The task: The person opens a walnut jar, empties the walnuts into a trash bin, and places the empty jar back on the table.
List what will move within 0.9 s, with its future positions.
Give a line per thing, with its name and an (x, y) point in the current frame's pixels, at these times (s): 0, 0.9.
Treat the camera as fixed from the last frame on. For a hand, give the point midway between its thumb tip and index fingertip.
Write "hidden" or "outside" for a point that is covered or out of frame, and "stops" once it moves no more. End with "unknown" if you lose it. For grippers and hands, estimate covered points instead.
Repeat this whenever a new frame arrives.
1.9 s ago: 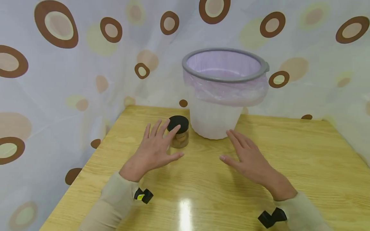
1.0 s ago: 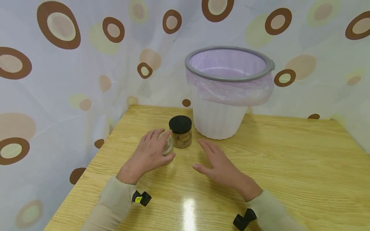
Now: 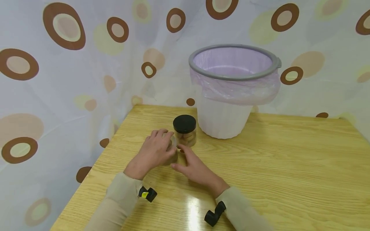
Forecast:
right hand: (178, 152) (170, 144)

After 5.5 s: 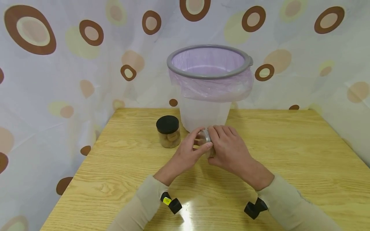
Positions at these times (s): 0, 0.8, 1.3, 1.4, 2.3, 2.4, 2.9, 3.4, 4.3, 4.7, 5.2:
clear round jar lid: (206, 142) (208, 143) (207, 141) (207, 142) (206, 145) (206, 146) (206, 148) (206, 147) (203, 150) stops
left hand: (212, 133) (214, 140) (211, 137) (212, 139) (209, 140) (209, 141) (208, 142) (210, 142) (207, 140) (210, 145) (210, 145)

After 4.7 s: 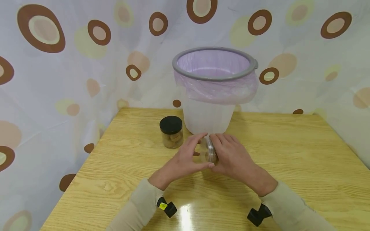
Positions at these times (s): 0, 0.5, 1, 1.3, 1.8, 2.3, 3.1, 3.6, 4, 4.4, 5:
clear round jar lid: (208, 150) (208, 152) (205, 152) (204, 154) (207, 154) (207, 153) (204, 152) (202, 152) (198, 152) (192, 152) (185, 165)
left hand: (214, 146) (213, 147) (210, 143) (209, 142) (213, 152) (213, 149) (210, 146) (209, 146) (204, 145) (201, 146) (196, 161)
right hand: (213, 150) (213, 150) (211, 151) (210, 153) (212, 153) (212, 152) (213, 152) (215, 151) (215, 151) (217, 150) (223, 145)

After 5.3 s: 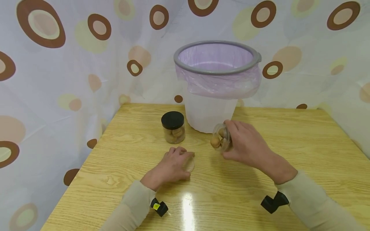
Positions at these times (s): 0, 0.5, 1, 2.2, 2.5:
clear plastic jar: (224, 139) (228, 132) (233, 125) (246, 99) (250, 90)
bunch of walnuts: (219, 140) (222, 134) (226, 127) (239, 101) (241, 92)
left hand: (195, 161) (197, 161) (200, 151) (194, 70) (198, 55)
right hand: (227, 138) (230, 133) (233, 127) (244, 105) (244, 94)

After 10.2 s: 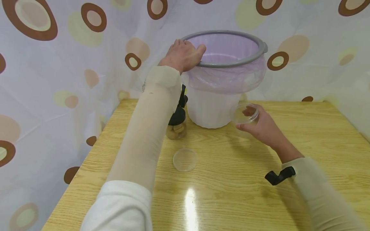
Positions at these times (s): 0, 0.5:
clear plastic jar: (246, 116) (243, 126)
right hand: (243, 115) (240, 123)

